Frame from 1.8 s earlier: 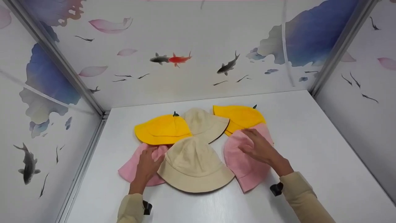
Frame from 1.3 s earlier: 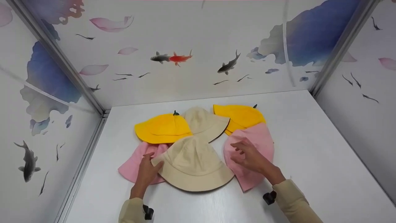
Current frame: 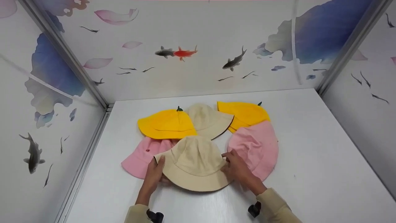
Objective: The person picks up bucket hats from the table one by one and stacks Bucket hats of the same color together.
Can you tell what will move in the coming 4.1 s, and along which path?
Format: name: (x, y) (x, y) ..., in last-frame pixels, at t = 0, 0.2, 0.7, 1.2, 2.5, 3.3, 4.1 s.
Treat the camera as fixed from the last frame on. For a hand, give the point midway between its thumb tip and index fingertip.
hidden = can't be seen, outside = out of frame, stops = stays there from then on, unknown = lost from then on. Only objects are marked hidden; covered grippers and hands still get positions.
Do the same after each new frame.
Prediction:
beige bucket hat: (194, 165) (194, 164) (192, 163) (187, 160) stops
left hand: (168, 156) (172, 162) (168, 162) (162, 162) (160, 165) stops
right hand: (224, 163) (223, 161) (222, 158) (218, 154) (223, 131) (231, 120) (232, 116)

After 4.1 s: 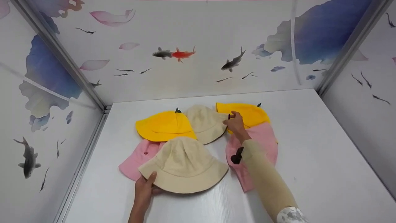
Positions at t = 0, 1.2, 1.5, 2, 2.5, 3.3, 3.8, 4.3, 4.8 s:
beige bucket hat: (184, 166) (185, 165) (185, 165) (185, 166) (185, 169) (193, 175) (201, 181) (207, 182) (207, 185)
beige bucket hat: (205, 123) (204, 111) (206, 109) (205, 107) (187, 116) (169, 148) (179, 157) (181, 160) (182, 161)
left hand: (158, 169) (158, 168) (159, 168) (155, 166) (151, 165) (149, 165) (155, 164) (157, 168) (156, 167)
right hand: (231, 117) (226, 101) (227, 99) (226, 97) (211, 107) (188, 134) (207, 145) (217, 149) (218, 150)

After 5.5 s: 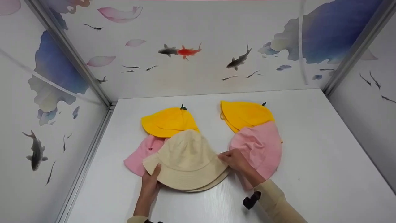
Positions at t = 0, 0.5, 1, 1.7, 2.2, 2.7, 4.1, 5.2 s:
beige bucket hat: (210, 185) (211, 187) (210, 187) (210, 188) (217, 191) (220, 190) (243, 184) (287, 186)
beige bucket hat: (186, 160) (187, 161) (186, 161) (187, 162) (194, 163) (197, 163) (219, 153) (262, 151)
left hand: (163, 162) (167, 165) (166, 166) (165, 165) (171, 164) (174, 164) (192, 163) (232, 156)
right hand: (222, 156) (221, 158) (218, 161) (218, 161) (220, 163) (223, 161) (248, 151) (293, 154)

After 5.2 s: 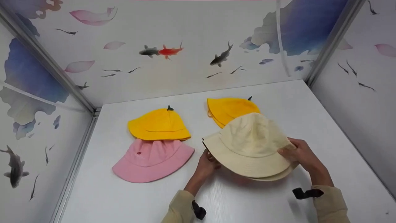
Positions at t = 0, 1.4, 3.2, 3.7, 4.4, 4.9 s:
beige bucket hat: (275, 177) (290, 181) (296, 182) (291, 175) (296, 176) (296, 176)
beige bucket hat: (249, 146) (264, 149) (282, 150) (276, 145) (280, 144) (280, 144)
light pink bucket hat: hidden (228, 164) (192, 155) (189, 153) (191, 152) (194, 158)
left hand: (221, 153) (215, 152) (181, 147) (179, 143) (186, 138) (198, 139)
right hand: (279, 146) (291, 151) (307, 154) (304, 148) (280, 133) (242, 135)

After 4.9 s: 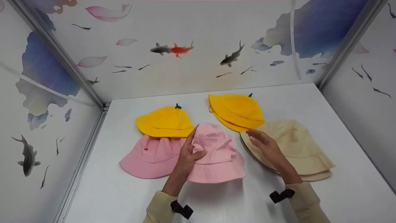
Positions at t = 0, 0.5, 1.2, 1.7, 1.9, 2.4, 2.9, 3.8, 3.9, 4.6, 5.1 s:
light pink bucket hat: (214, 154) (217, 158) (230, 158) (230, 155) (229, 153) (229, 157) (231, 160) stops
left hand: (206, 138) (208, 142) (206, 156) (204, 166) (197, 160) (193, 160) (187, 162) (135, 164) (133, 164) (125, 160) (130, 158)
right hand: (250, 136) (238, 149) (251, 144) (255, 145) (256, 148) (257, 151) (258, 150) stops

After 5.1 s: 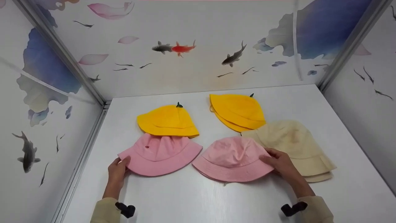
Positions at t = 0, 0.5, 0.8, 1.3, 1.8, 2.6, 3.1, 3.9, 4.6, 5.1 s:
light pink bucket hat: (233, 160) (231, 161) (232, 161) (233, 162) (233, 163) (237, 164) (228, 168) (233, 177) (233, 177) hidden
pink bucket hat with small emblem: (161, 155) (164, 154) (163, 151) (155, 151) (156, 142) (188, 135) (212, 128) (238, 141) (229, 157) (229, 158)
left hand: (130, 156) (146, 159) (144, 157) (140, 147) (147, 136) (183, 129) (206, 122) (228, 135) (200, 150) (195, 159)
right hand: (262, 152) (262, 153) (262, 152) (262, 152) (262, 152) (262, 153) (262, 152) (272, 146) (264, 150) (263, 152)

